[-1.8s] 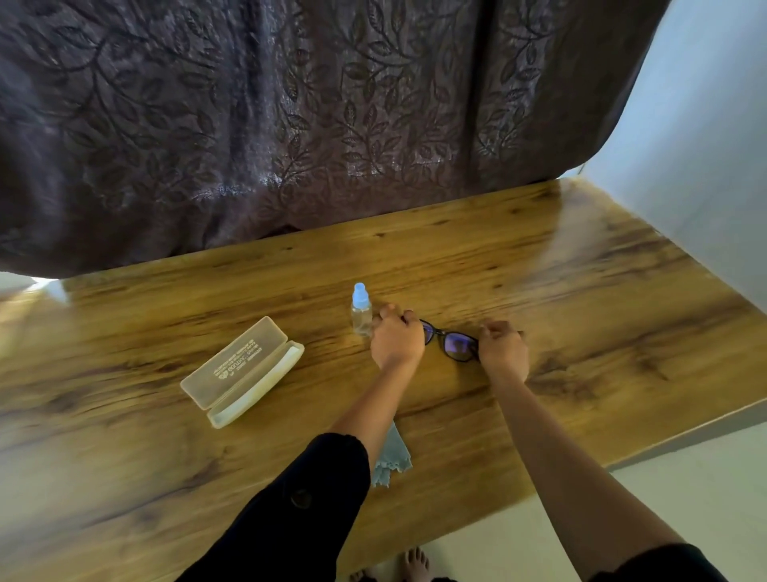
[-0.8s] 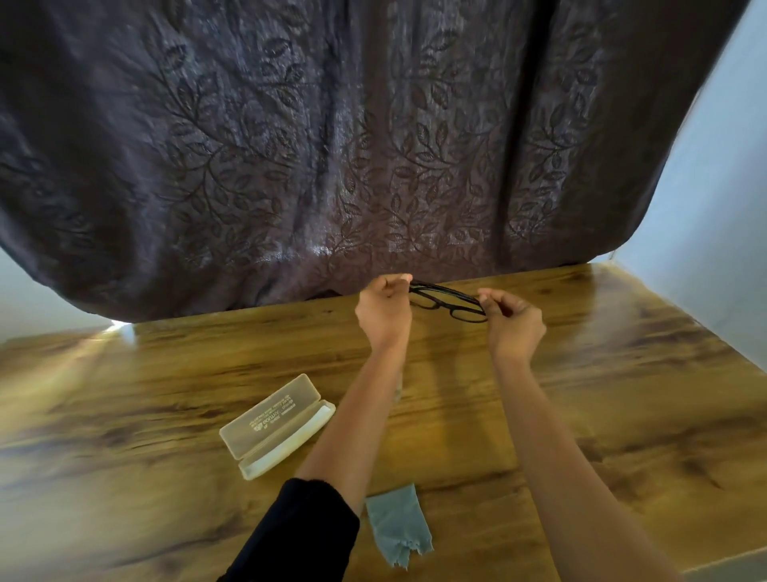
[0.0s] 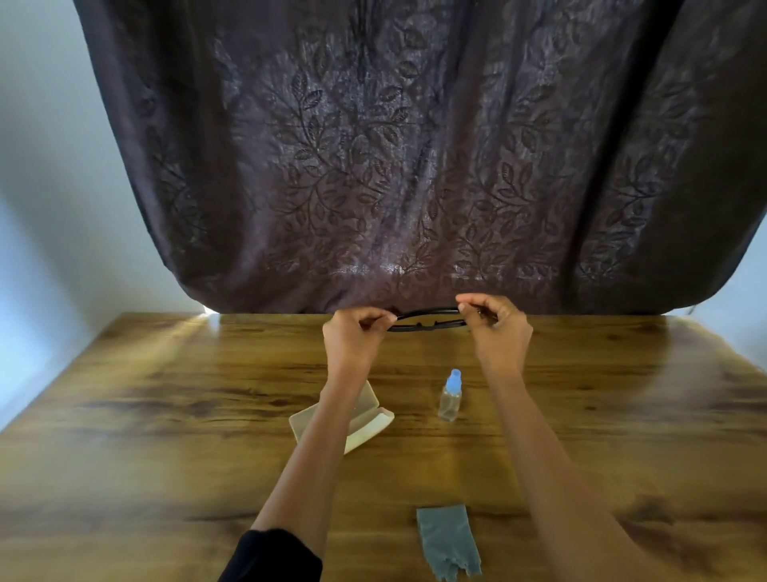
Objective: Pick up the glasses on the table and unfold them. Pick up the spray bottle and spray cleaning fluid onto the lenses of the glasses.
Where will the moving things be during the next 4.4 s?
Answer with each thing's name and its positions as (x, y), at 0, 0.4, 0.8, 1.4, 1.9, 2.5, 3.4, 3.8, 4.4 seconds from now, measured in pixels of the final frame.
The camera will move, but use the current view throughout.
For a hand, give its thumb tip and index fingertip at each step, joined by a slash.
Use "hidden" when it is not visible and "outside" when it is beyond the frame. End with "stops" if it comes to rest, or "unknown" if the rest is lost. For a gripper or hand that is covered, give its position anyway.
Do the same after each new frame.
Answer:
black-framed glasses: (427, 323) (398, 323) (387, 326) (389, 328) (396, 325) (416, 324) (412, 317) (409, 328) (403, 331)
left hand: (392, 314)/(394, 314) (358, 310)/(360, 309) (338, 303)/(342, 317) (345, 304)/(346, 314) (353, 303)/(352, 312) (371, 317)/(373, 319) (373, 327)/(373, 345) (370, 340)/(377, 352) (365, 341)/(372, 350)
right hand: (464, 306)/(460, 295) (435, 310)/(435, 302) (422, 313)/(422, 305) (420, 315)/(418, 312) (440, 294)/(446, 293) (454, 293)/(456, 290) (480, 330)/(467, 326) (458, 393)/(457, 365) (448, 389)/(460, 372)

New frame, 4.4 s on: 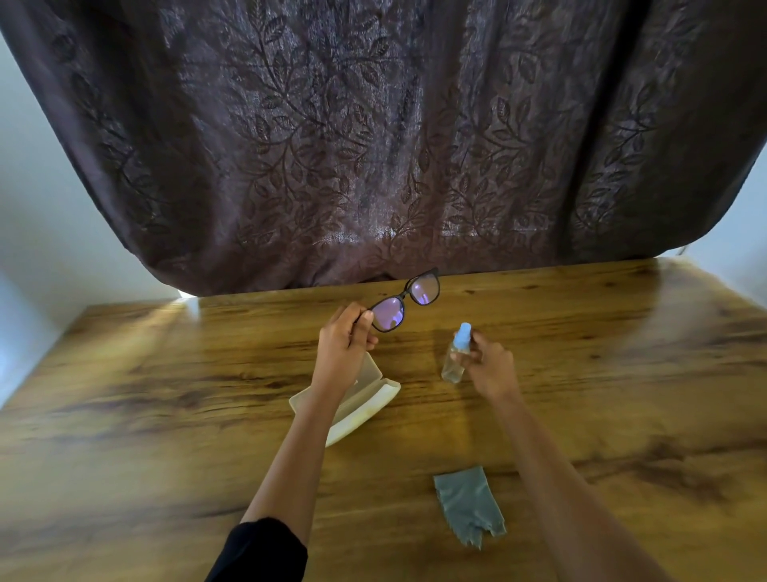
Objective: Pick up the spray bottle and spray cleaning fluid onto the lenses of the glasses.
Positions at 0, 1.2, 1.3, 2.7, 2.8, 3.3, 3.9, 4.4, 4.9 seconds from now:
small clear spray bottle with blue top: (457, 354) (431, 300) (430, 303) (453, 278) (462, 278) (446, 288) (442, 288) (443, 292) (475, 312)
left hand: (363, 311)/(372, 320) (365, 295)/(373, 314) (365, 297)/(374, 317) (357, 294)/(366, 316) (357, 293)/(367, 315) (354, 295)/(363, 320) (354, 298)/(364, 319) (354, 298)/(364, 319) (359, 306)/(369, 328)
right hand: (453, 353)/(463, 334) (414, 312)/(412, 268) (414, 318)/(411, 274) (438, 283)/(452, 238) (441, 288)/(457, 240) (434, 301)/(432, 262) (433, 300)/(429, 261) (429, 301)/(430, 265) (463, 314)/(472, 298)

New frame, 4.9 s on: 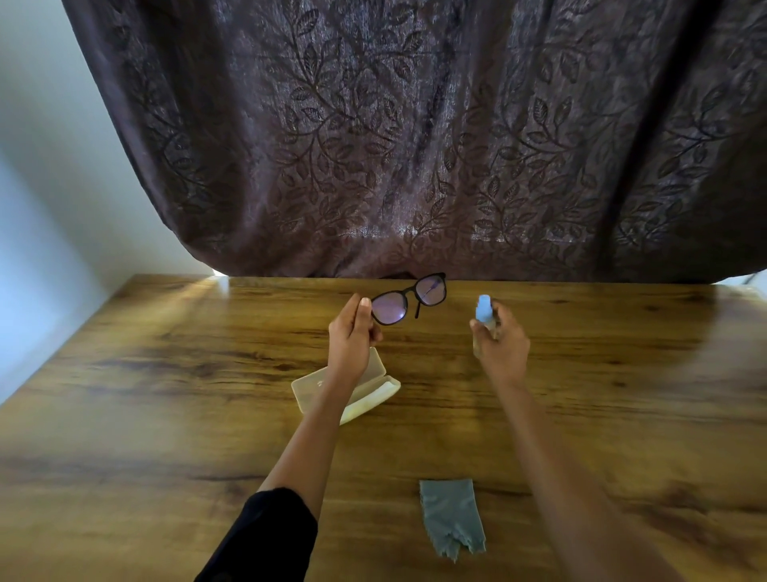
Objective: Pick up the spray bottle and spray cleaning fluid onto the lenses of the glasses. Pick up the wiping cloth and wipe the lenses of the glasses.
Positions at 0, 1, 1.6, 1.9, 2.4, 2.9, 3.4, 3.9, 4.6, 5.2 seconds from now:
black-framed glasses: (409, 293) (408, 309) (409, 326) (408, 334) (405, 333) (399, 321) (412, 302) (414, 293) (425, 287) (429, 286)
small clear spray bottle with blue top: (485, 319) (494, 356) stops
grey-green wiping cloth: (452, 517) (452, 517) (452, 517) (443, 518) (447, 512) (442, 370) (382, 327) (385, 328) (401, 314) (405, 319)
left hand: (364, 299)/(371, 322) (363, 315)/(367, 337) (363, 326)/(366, 352) (361, 332)/(363, 360) (357, 333)/(359, 361) (353, 324)/(358, 353) (365, 307)/(373, 332) (369, 302)/(378, 322) (377, 296)/(387, 318) (378, 299)/(388, 321)
right hand: (473, 320)/(486, 305) (481, 357)/(510, 343) (450, 431)/(472, 437) (425, 469)/(456, 479) (438, 496)/(438, 482) (440, 354)/(444, 326) (384, 323)/(383, 311) (390, 312)/(388, 302) (403, 301)/(403, 295) (406, 301)/(405, 294)

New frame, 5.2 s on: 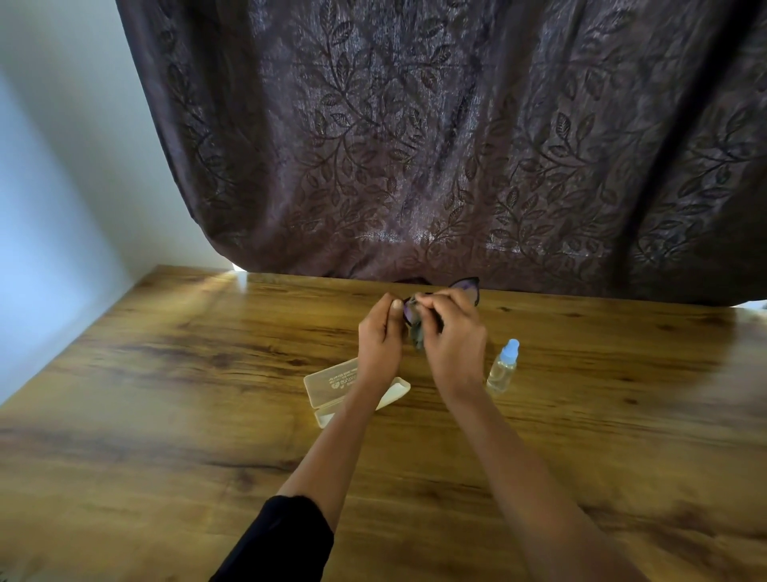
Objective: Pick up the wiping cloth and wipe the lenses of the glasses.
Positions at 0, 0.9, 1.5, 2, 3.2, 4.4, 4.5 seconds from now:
black-framed glasses: (445, 290) (440, 288) (441, 286) (439, 284) (423, 290) stops
grey-green wiping cloth: (419, 322) (428, 316) (424, 314) (419, 313) (466, 295) (458, 302) (461, 302)
left hand: (395, 300)/(403, 322) (394, 293)/(402, 317) (394, 292)/(401, 313) (392, 291)/(401, 311) (376, 289)/(383, 311) (374, 283)/(383, 305) (377, 283)/(385, 305)
right hand: (421, 304)/(421, 297) (426, 299)/(428, 293) (416, 303)/(418, 296) (410, 301)/(411, 294) (468, 275)/(472, 268) (457, 290)/(458, 283) (458, 290)/(459, 283)

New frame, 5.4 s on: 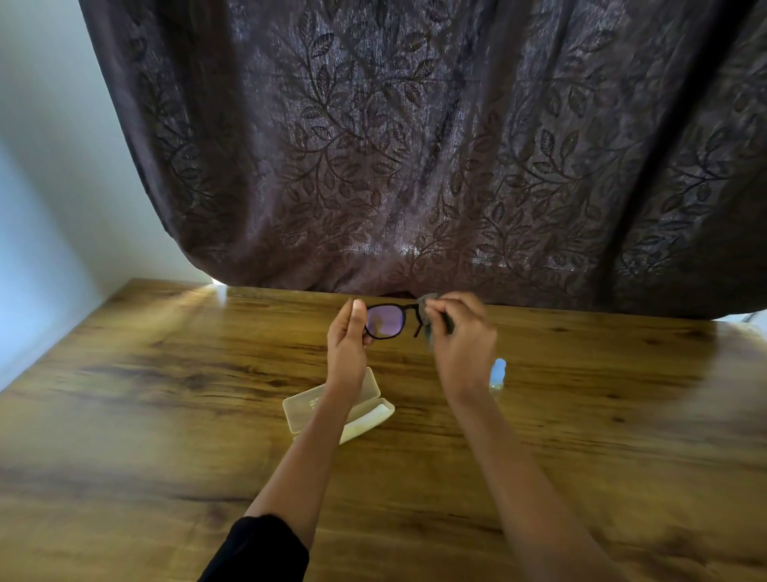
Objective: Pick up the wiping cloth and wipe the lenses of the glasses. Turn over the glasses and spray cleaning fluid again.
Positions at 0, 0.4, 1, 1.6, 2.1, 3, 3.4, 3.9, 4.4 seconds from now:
black-framed glasses: (411, 310) (407, 310) (403, 309) (396, 326) (386, 326) (325, 302) (348, 319) (385, 310) (391, 304)
grey-green wiping cloth: (433, 318) (435, 321) (428, 326) (444, 355) (444, 436) (453, 437) stops
left hand: (360, 300)/(369, 322) (357, 302)/(366, 324) (351, 301)/(359, 325) (344, 319)/(353, 343) (333, 323)/(341, 345) (296, 306)/(311, 318) (331, 320)/(353, 323) (382, 303)/(382, 283) (364, 306)/(359, 296)
right hand: (429, 311)/(430, 303) (433, 312)/(434, 304) (429, 312)/(429, 302) (447, 331)/(448, 324) (454, 421)/(442, 415) (458, 314)/(442, 302) (457, 296)/(441, 300) (453, 286)/(447, 274) (440, 274)/(434, 264)

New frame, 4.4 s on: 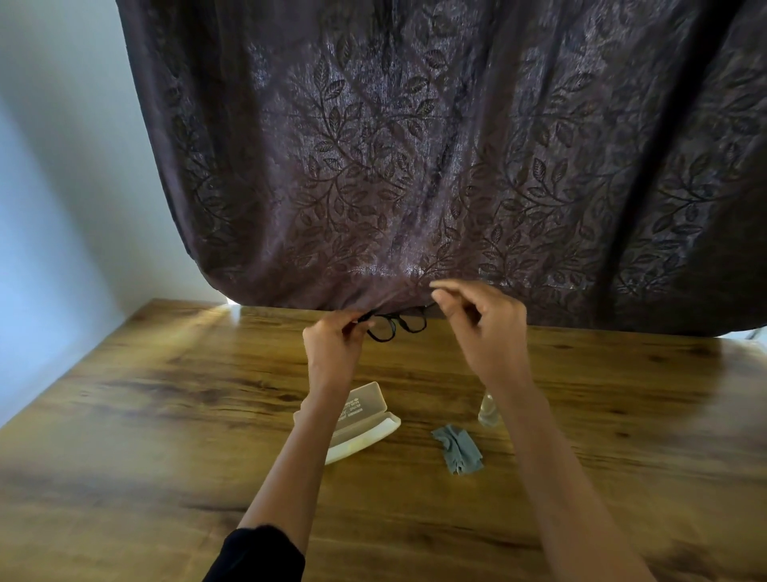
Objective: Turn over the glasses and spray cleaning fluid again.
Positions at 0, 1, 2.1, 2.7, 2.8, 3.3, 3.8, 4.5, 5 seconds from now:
black-framed glasses: (395, 318) (399, 312) (420, 313) (424, 319) (424, 318) (413, 314) (420, 322) (419, 323) (413, 332)
small clear spray bottle with blue top: (489, 408) (496, 395) (430, 337) (427, 338) (424, 339) (456, 326) (457, 331) (455, 330) (496, 354)
left hand: (370, 320)/(366, 312) (361, 325)/(361, 321) (379, 323)/(380, 323) (383, 326)/(387, 323) (383, 327)/(388, 324) (371, 323)/(378, 319) (378, 326)/(384, 325) (378, 328)/(384, 325) (372, 338)/(377, 335)
right hand: (440, 288)/(435, 279) (481, 389)/(498, 367) (414, 343)/(417, 303) (412, 344)/(416, 307) (409, 345)/(413, 306) (438, 339)/(450, 289) (444, 346)/(445, 304) (444, 342)/(443, 302) (480, 358)/(493, 347)

